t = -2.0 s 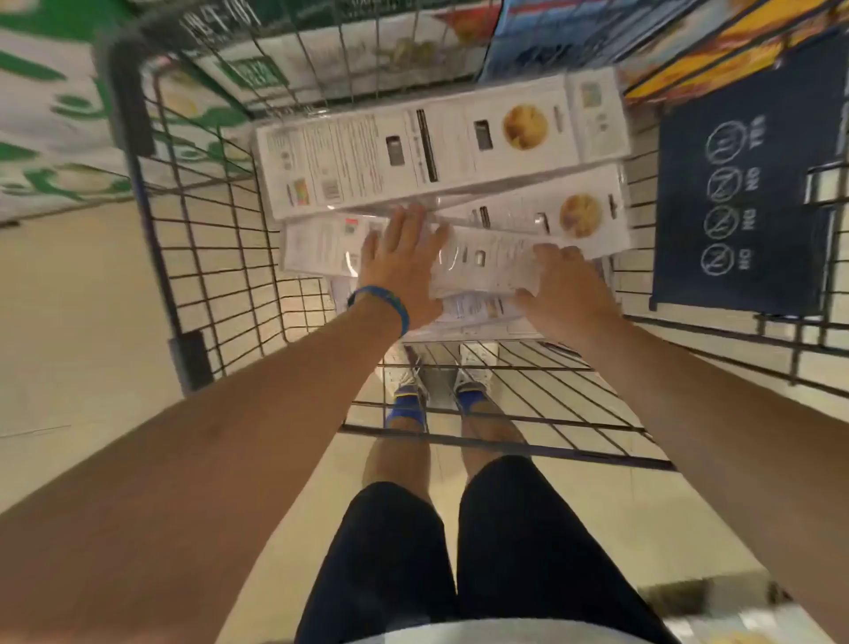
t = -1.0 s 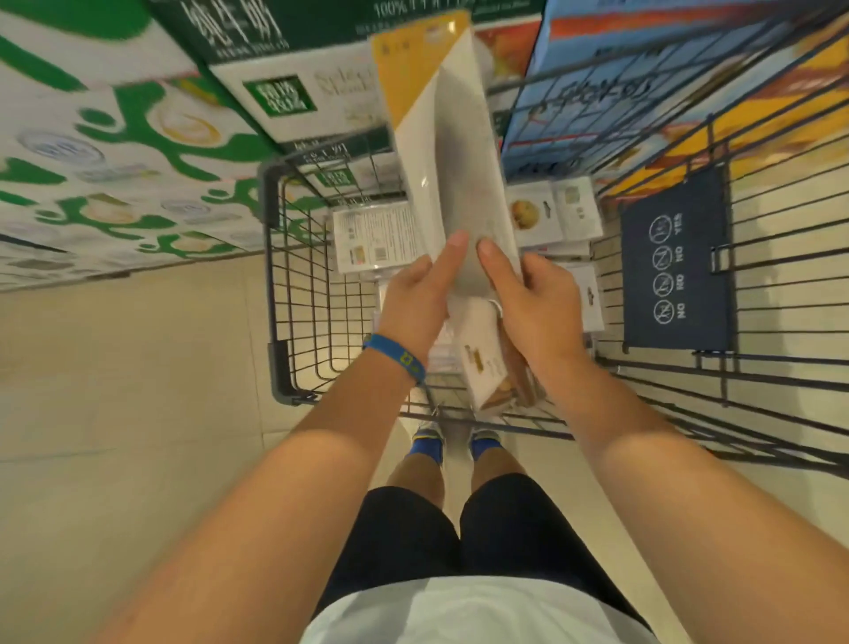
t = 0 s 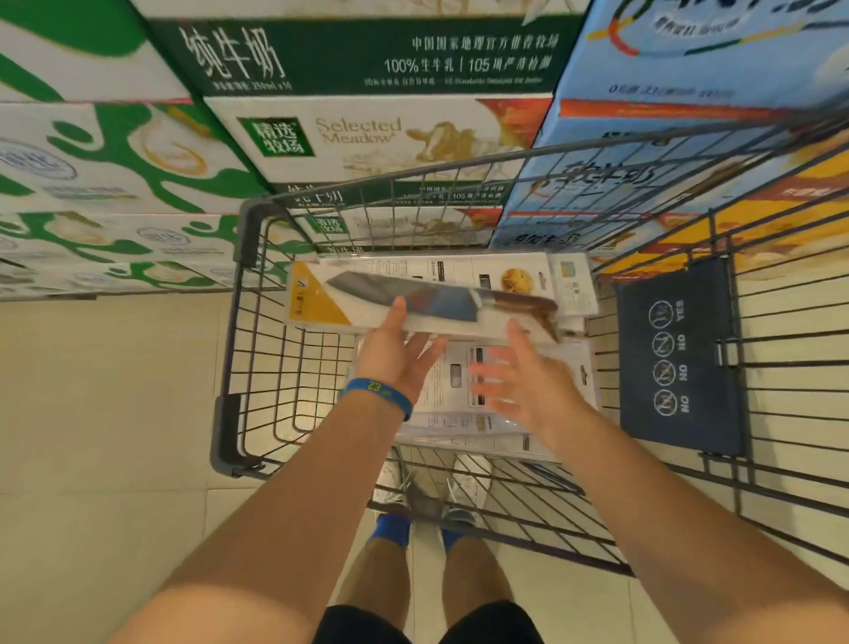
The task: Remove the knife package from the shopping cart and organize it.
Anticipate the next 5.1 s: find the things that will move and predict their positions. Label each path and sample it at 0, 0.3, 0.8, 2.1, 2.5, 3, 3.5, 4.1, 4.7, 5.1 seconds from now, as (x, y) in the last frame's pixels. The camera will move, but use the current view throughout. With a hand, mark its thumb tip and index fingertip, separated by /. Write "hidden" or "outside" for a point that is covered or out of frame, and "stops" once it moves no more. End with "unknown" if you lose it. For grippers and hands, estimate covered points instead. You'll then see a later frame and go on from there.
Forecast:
white and yellow chef knife package: (424, 300) (446, 314) (453, 274) (378, 311) stops
black-handled cleaver in black package: (467, 378) (467, 378) (467, 378) (476, 267) (528, 223) (566, 215) (460, 455) (225, 370) (227, 402) (239, 417)
left hand: (410, 299)/(421, 301) (438, 329)/(442, 338) (408, 298)/(423, 315) (416, 313)/(419, 317) (503, 295)/(504, 291) (464, 272)/(426, 285) (390, 378)/(344, 326) (106, 341)/(46, 365) (169, 402)/(154, 408) (256, 363)/(254, 305)
right hand: (504, 322)/(480, 353) (498, 305)/(493, 307) (497, 291)/(487, 293) (509, 250)/(536, 313) (633, 198)/(554, 282) outside (448, 353)/(507, 394) (318, 328)/(341, 354) (227, 394)/(266, 415) (417, 415)/(443, 374)

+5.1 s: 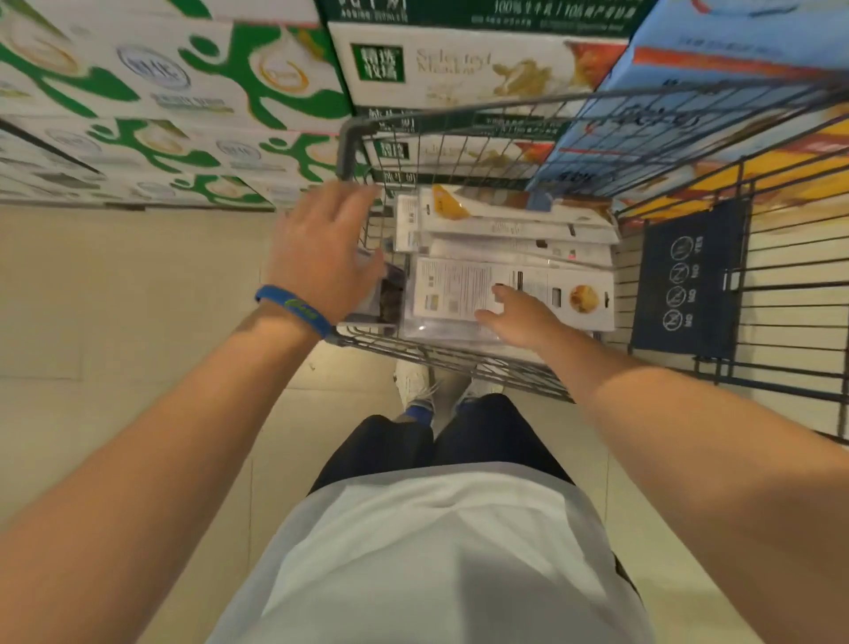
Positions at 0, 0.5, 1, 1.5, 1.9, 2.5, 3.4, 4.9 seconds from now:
black-handled cleaver in black package: (371, 289) (304, 255) stops
black-handled cleaver in black package: (515, 292) (518, 292) (561, 229) (707, 103) (672, 121) outside (396, 247) (375, 274)
left hand: (386, 250)/(383, 207) (424, 298)/(434, 300) (418, 245)/(427, 249) (542, 196)/(504, 216) (515, 169)/(475, 167) outside (421, 231)/(377, 239) (384, 280)/(373, 258)
right hand: (475, 314)/(494, 286) (500, 326)/(486, 282) (571, 212)/(570, 213) (738, 115)/(700, 113) (735, 86)/outside (806, 1)/(733, 44) outside/(395, 87) (380, 302)/(387, 297)

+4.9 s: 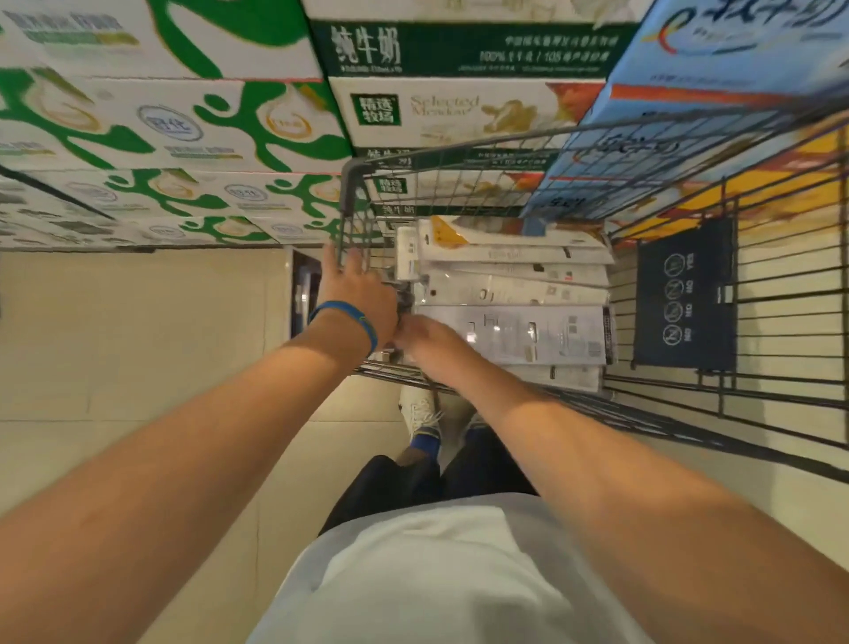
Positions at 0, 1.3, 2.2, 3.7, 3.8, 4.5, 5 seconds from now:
black-handled cleaver in black package: (378, 303) (368, 324) stops
steel cleaver in yellow package: (511, 335) (532, 240) (714, 59) outside outside (655, 279) (693, 231)
left hand: (387, 308)/(375, 288) (436, 305)/(440, 317) (632, 104)/(613, 114) outside outside (673, 322)/(657, 377) (553, 320)/(551, 374)
right hand: (384, 330)/(390, 325) (538, 236)/(548, 260) outside/(710, 75) outside outside (732, 298)/(710, 309) (779, 191)/(738, 198)

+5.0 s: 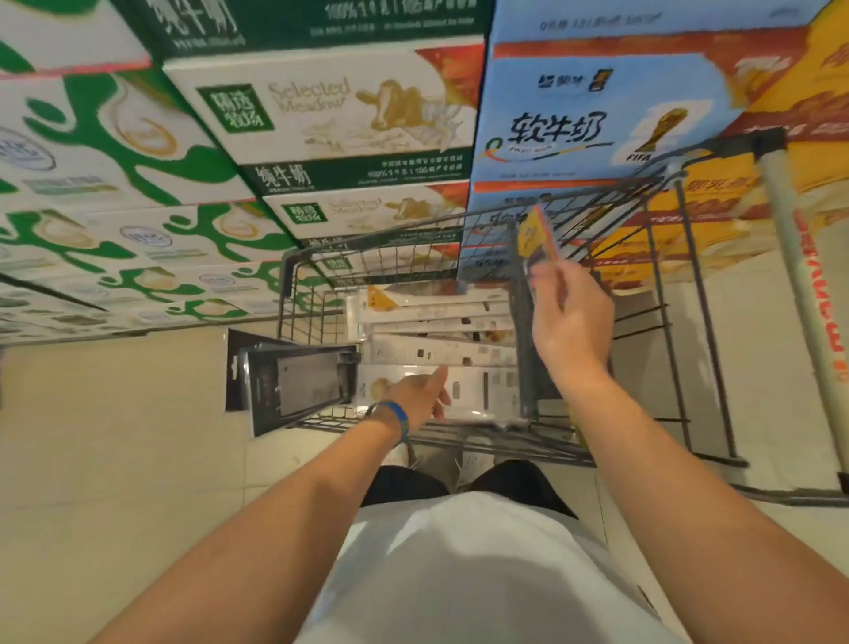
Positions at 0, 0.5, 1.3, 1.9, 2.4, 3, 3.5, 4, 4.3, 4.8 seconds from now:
steel cleaver in yellow package: (547, 285) (581, 328) stops
all-steel cleaver in black package: (448, 393) (448, 393) (436, 393) (339, 290) (305, 225) (486, 165) (684, 264) (553, 318) (542, 320) (536, 314)
left hand: (444, 365)/(448, 410) (375, 397)/(359, 426) (371, 407)/(356, 426) (378, 296)/(380, 304) (277, 194)/(324, 201) (466, 145)/(472, 153) (527, 337)/(515, 354) (524, 347)/(514, 364) (518, 349)/(511, 380) (366, 406)/(362, 423)
right hand: (544, 261)/(531, 266) (419, 379)/(421, 382) (428, 381)/(436, 373) (366, 326)/(373, 315) (368, 221)/(385, 223) (507, 230)/(514, 190) (678, 290)/(681, 274) (561, 333)/(563, 344) (548, 327)/(554, 329) (402, 381)/(400, 397)

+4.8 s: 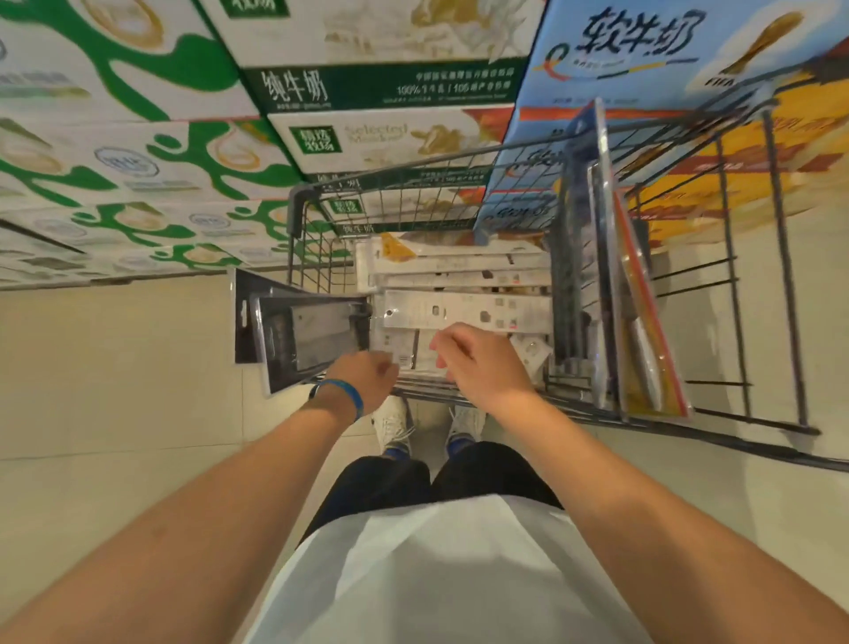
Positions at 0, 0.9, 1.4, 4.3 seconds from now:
white and yellow chef knife package: (464, 312) (452, 306) (449, 269) (451, 255)
left hand: (388, 363)/(383, 381) (392, 370)/(391, 376) (395, 359)/(392, 364) (374, 323)/(372, 310)
right hand: (437, 336)/(432, 354) (430, 314)/(428, 301) (457, 265)/(455, 261) (423, 370)/(413, 316)

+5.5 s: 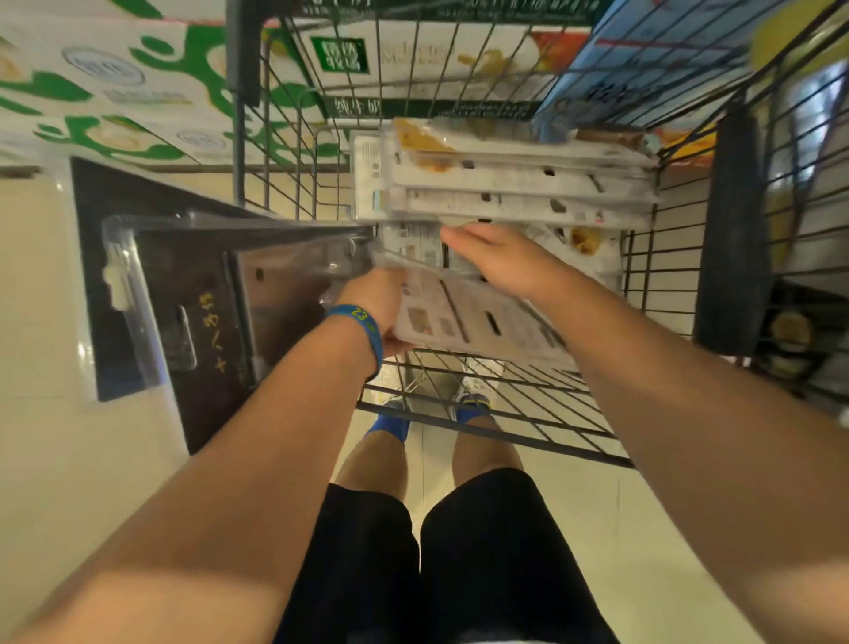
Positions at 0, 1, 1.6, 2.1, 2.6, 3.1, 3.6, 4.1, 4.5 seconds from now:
all-steel cleaver in black package: (471, 316) hidden hidden hidden hidden hidden outside hidden hidden

